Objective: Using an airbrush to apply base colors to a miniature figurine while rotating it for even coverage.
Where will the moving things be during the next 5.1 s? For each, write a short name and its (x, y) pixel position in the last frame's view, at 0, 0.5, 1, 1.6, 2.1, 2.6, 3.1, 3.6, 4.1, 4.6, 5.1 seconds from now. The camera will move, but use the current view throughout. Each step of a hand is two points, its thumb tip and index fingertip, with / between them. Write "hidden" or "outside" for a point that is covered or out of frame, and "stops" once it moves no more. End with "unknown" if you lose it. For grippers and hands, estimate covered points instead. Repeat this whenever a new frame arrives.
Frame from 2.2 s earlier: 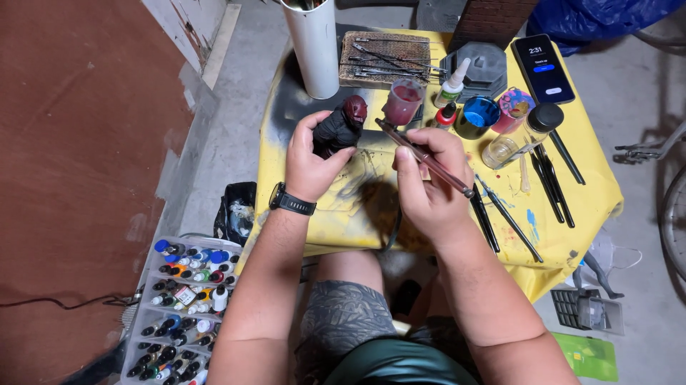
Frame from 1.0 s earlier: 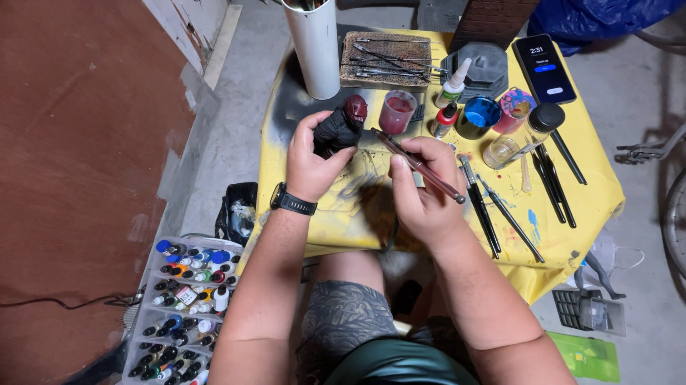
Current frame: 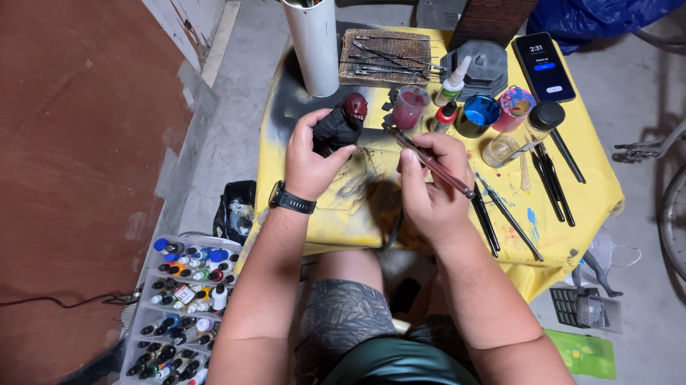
black figurine with red head: (339, 125) (338, 125) (338, 125) (339, 125) (333, 111) stops
red airbrush with paint cup: (420, 153) (404, 157) (407, 156) (417, 148) (425, 151) (422, 148) (421, 149) (419, 148) (422, 148) (418, 149) (417, 148)
left hand: (351, 148)/(327, 112) (352, 146)/(328, 112) (351, 148)/(327, 113) (352, 148)/(328, 113) (340, 135)/(321, 111) (341, 135)/(326, 111) (341, 136)/(327, 112) (340, 134)/(327, 113) (324, 134)/(333, 115) stops

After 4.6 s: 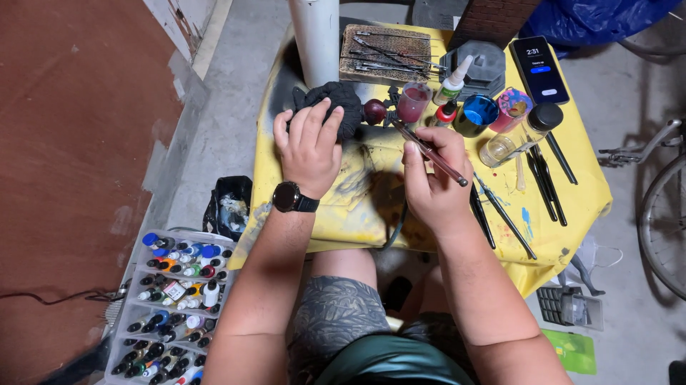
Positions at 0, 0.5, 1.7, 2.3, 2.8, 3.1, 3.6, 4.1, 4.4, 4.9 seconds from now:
red airbrush with paint cup: (423, 147) (422, 146) (417, 145) (433, 163) (425, 159) (427, 161) (429, 158) (424, 167) (424, 167) (429, 172)
left hand: (325, 129)/(341, 111) (325, 128)/(341, 110) (327, 127)/(342, 111) (316, 124)/(334, 111) (318, 126)/(337, 114) (318, 126)/(337, 114) (321, 126)/(335, 113) (325, 128)/(333, 112) (327, 130)/(332, 111) (337, 131)/(326, 113)
right hand: (412, 143)/(420, 133) (412, 142)/(418, 133) (411, 139)/(417, 129) (424, 159)/(430, 143) (416, 158)/(426, 148) (416, 161)/(425, 150) (418, 158)/(426, 146) (414, 164)/(423, 154) (413, 165)/(422, 155) (419, 168)/(426, 153)

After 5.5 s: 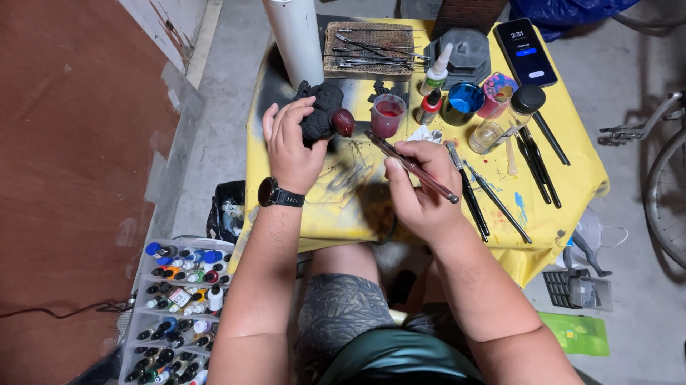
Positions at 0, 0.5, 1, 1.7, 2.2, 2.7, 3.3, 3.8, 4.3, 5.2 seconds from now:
black figurine with red head: (322, 111) (322, 112) (321, 111) (320, 121) (323, 123) (322, 123) (321, 129) (322, 132) (323, 132) (321, 128)
red airbrush with paint cup: (405, 161) (406, 163) (408, 163) (397, 151) (387, 135) (387, 135) (392, 136) (377, 138) (398, 136) (391, 136)
left hand: (324, 130)/(312, 114) (324, 131)/(312, 114) (325, 131)/(312, 115) (336, 140)/(305, 108) (337, 141)/(309, 110) (335, 142)/(308, 109) (322, 143)/(299, 108) (326, 146)/(303, 111) (321, 147)/(305, 109) (326, 147)/(299, 101)
right hand: (395, 156)/(404, 145) (400, 158)/(407, 147) (398, 159)/(405, 149) (389, 143)/(393, 126) (377, 133)/(384, 121) (377, 130)/(384, 118) (382, 132)/(386, 115) (369, 132)/(374, 120) (390, 131)/(397, 110) (382, 131)/(383, 112)

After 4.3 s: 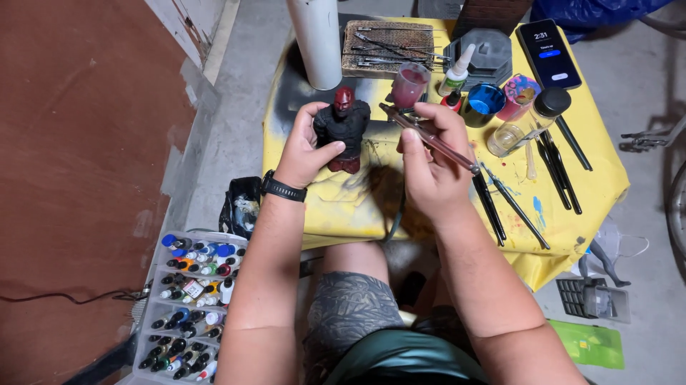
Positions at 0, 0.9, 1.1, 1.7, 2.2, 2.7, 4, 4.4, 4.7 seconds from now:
red airbrush with paint cup: (421, 133) (414, 133) (409, 132) (399, 139) (402, 136) (406, 137) (411, 138) (411, 139) (405, 139)
right hand: (413, 128)/(422, 106) (405, 128)/(407, 108) (401, 129)/(405, 109) (391, 131)/(397, 119) (395, 131)/(403, 121) (399, 132)/(406, 121) (404, 131)/(410, 112) (403, 131)/(409, 117) (397, 132)/(404, 120)

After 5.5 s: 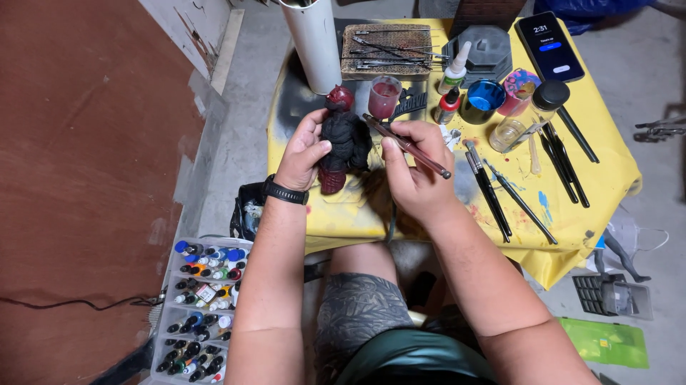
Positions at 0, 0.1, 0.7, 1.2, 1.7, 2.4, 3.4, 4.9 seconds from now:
black figurine with red head: (343, 139) (343, 138) (343, 139) (345, 141) (345, 141) (316, 129) (336, 142) (342, 143)
left hand: (329, 144)/(330, 109) (328, 144)/(329, 109) (327, 143)/(331, 109) (330, 147)/(331, 110) (331, 147)/(333, 111) (305, 137)/(317, 100) (331, 142)/(341, 122) (327, 146)/(339, 125)
right hand: (393, 136)/(400, 124) (395, 133)/(402, 121) (396, 136)/(402, 126) (392, 129)/(399, 118) (389, 133)/(396, 122) (402, 134)/(407, 115) (381, 132)/(386, 121) (395, 132)/(403, 122)

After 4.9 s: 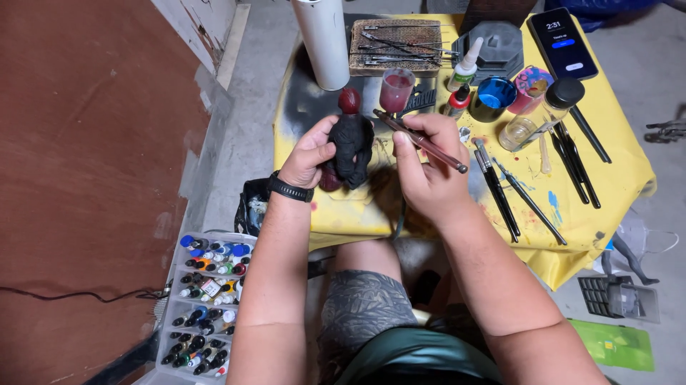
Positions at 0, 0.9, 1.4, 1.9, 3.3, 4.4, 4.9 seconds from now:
red airbrush with paint cup: (414, 137) (414, 132) (404, 125) (401, 128) (466, 147) (431, 169) (419, 165)
left hand: (334, 143)/(346, 122) (320, 129)/(338, 111) (320, 128)/(338, 112) (321, 129)/(339, 115) (361, 175)/(349, 115) (349, 160)/(324, 137) (348, 158)/(327, 133)
right hand: (404, 130)/(413, 119) (403, 124)/(407, 106) (397, 119)/(402, 107) (392, 123)/(399, 111) (460, 138)/(465, 116) (417, 162)/(419, 144) (408, 160)/(414, 147)

